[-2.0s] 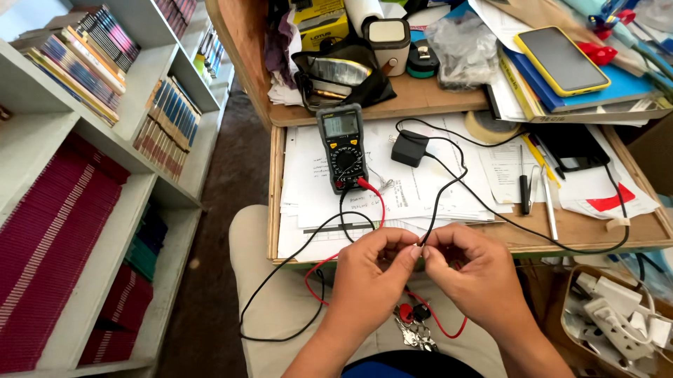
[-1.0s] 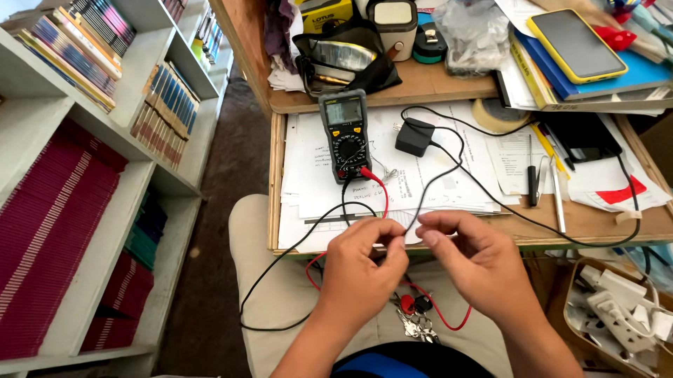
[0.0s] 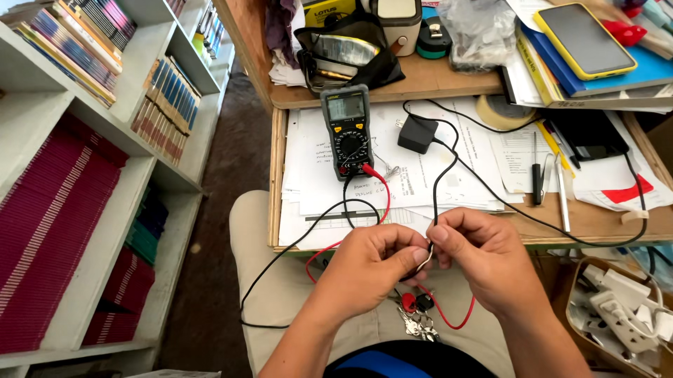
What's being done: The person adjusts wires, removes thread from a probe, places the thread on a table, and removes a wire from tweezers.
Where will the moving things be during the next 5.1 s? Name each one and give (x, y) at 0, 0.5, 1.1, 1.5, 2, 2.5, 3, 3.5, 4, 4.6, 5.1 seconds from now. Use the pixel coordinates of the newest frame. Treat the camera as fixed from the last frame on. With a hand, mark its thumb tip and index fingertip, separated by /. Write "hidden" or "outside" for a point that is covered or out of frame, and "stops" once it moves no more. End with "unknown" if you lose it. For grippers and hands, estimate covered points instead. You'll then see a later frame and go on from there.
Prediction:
black power adapter cable: (435, 210) (432, 212) (439, 212) (436, 215) (434, 211) (436, 214) (452, 212) (445, 213) (423, 213) (421, 214) (425, 221)
left hand: (424, 252)/(429, 257) (420, 256)/(416, 268) (428, 251)/(437, 269) (422, 257)/(432, 271) (416, 254)/(418, 261) (416, 253)/(415, 262) (421, 260)/(432, 264) (426, 262)/(431, 266) (418, 251)/(421, 254) (417, 252)/(422, 260) (412, 260)/(420, 265)
right hand: (432, 232)/(436, 243) (428, 236)/(432, 244) (434, 236)/(438, 244) (431, 241)/(436, 250) (427, 238)/(432, 248) (437, 248)/(433, 243) (433, 246)/(434, 256) (435, 247)/(435, 255) (435, 243)/(424, 242) (426, 250)/(423, 246) (417, 261)/(422, 255)

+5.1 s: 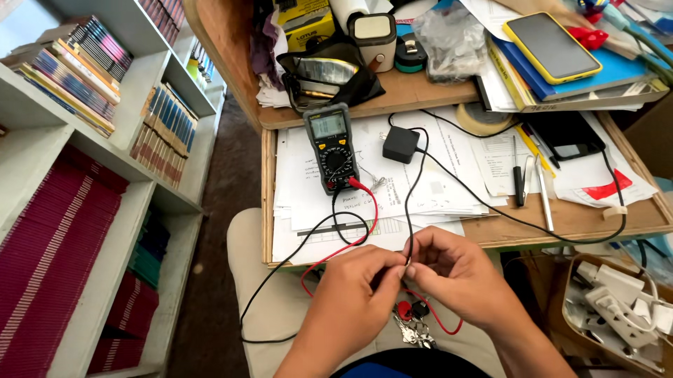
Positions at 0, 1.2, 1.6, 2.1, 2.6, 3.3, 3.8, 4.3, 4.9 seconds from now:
black power adapter cable: (410, 230) (407, 226) (405, 227) (401, 229) (404, 226) (410, 207) (426, 259) (414, 255) (427, 228)
left hand: (398, 270)/(407, 273) (400, 261)/(407, 252) (396, 263)/(403, 260) (401, 264)/(399, 260) (395, 255)/(400, 251) (398, 270)/(394, 232) (402, 274)/(400, 241) (393, 267)/(400, 242) (402, 263)/(408, 250)
right hand: (407, 270)/(411, 264) (411, 267)/(423, 233) (410, 269)/(426, 239) (414, 274)/(429, 239) (409, 271)/(425, 240) (422, 253)/(406, 247) (416, 266)/(412, 263) (414, 260)/(414, 257) (416, 258)/(417, 258)

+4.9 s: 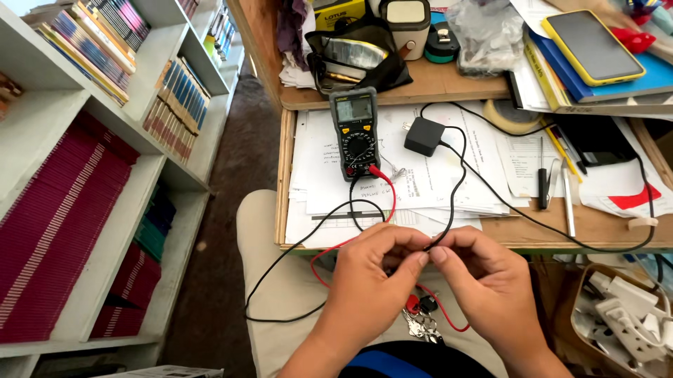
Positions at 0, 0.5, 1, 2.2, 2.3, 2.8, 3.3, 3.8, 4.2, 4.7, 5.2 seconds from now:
black power adapter cable: (450, 223) (441, 225) (461, 217) (472, 215) (471, 214) (468, 216) (460, 218) (457, 218) (456, 220) (456, 222) (441, 227)
left hand: (423, 256)/(430, 243) (416, 259)/(423, 262) (429, 269)/(431, 272) (424, 277)/(430, 271) (425, 270)/(428, 268) (426, 269)/(431, 264) (423, 260)/(424, 258) (417, 257)/(420, 254) (417, 256)/(421, 252) (416, 262)/(426, 258) (410, 273)/(414, 278)
right hand: (435, 252)/(435, 252) (434, 257)/(430, 259) (451, 246)/(446, 252) (445, 241)/(434, 237) (445, 243)/(433, 237) (441, 244)/(431, 240) (435, 247)/(423, 248) (430, 254)/(424, 251) (429, 256)/(426, 251) (433, 257)/(428, 255) (425, 263)/(421, 265)

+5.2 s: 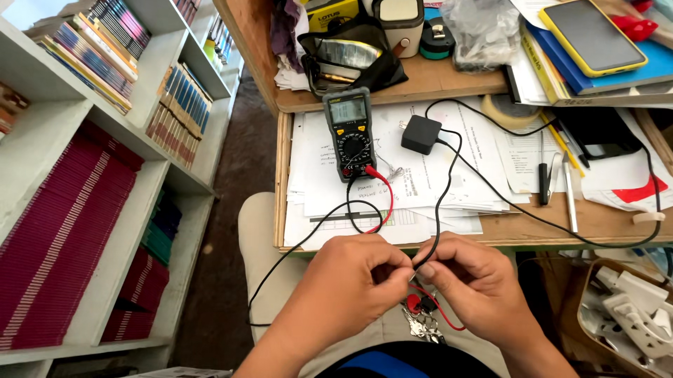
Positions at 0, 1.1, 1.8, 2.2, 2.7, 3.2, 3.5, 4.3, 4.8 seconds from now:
black power adapter cable: (437, 229) (440, 229) (439, 231) (446, 229) (440, 232) (428, 235) stops
left hand: (406, 276)/(411, 280) (404, 269)/(403, 271) (401, 273)/(408, 269) (411, 274)/(410, 280) (410, 277)/(412, 281) (400, 279)/(401, 282) (397, 282)/(401, 291) stops
right hand: (423, 265)/(418, 267) (421, 261)/(425, 269) (422, 267)/(420, 266) (427, 265)/(432, 270) (424, 272)/(431, 275) (415, 273)/(416, 281) stops

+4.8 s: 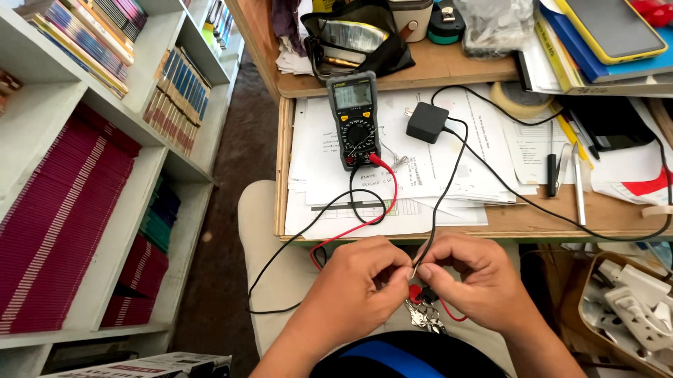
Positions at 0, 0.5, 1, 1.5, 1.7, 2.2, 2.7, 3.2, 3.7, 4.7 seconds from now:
black power adapter cable: (433, 228) (429, 224) (426, 225) (424, 226) (425, 226) (423, 222) (413, 224) (415, 214) (407, 200) (421, 207)
left hand: (406, 274)/(403, 284) (407, 268)/(402, 276) (401, 270)/(403, 278) (396, 268)/(394, 276) (399, 269)/(396, 277) (402, 259)/(401, 267) (398, 268)/(402, 280) (401, 259)/(403, 273) (396, 236)/(402, 235) (401, 247)/(408, 251)
right hand: (422, 268)/(423, 274) (420, 260)/(424, 269) (419, 267)/(422, 273) (413, 264)/(418, 274) (416, 265)/(421, 272) (412, 255)/(416, 262) (413, 262)/(414, 269) (415, 252)/(420, 260) (412, 246)/(410, 249) (417, 253)/(414, 263)

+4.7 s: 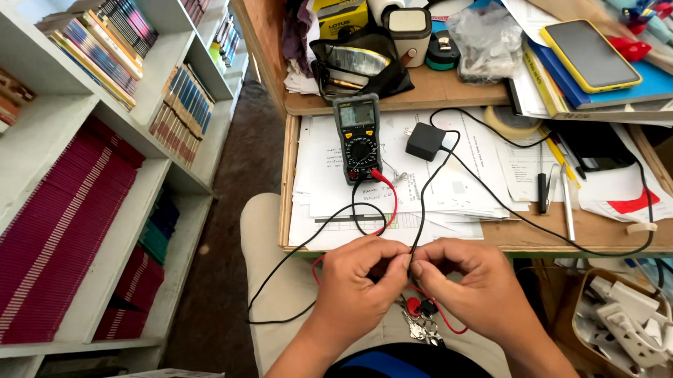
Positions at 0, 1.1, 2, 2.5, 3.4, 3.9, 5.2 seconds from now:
black power adapter cable: (422, 222) (435, 221) (432, 226) (425, 227) (428, 224) (434, 225) (457, 218)
left hand: (404, 259)/(410, 262) (411, 256)/(416, 258) (408, 265)/(416, 260) (407, 262)/(414, 259) (404, 259)/(411, 256) (405, 263)/(411, 260) (419, 270)/(427, 271)
right hand: (418, 265)/(415, 275) (425, 262)/(424, 267) (424, 266)/(425, 278) (420, 263)/(420, 275) (417, 264)/(414, 266) (421, 266)/(417, 270) (445, 236)/(437, 241)

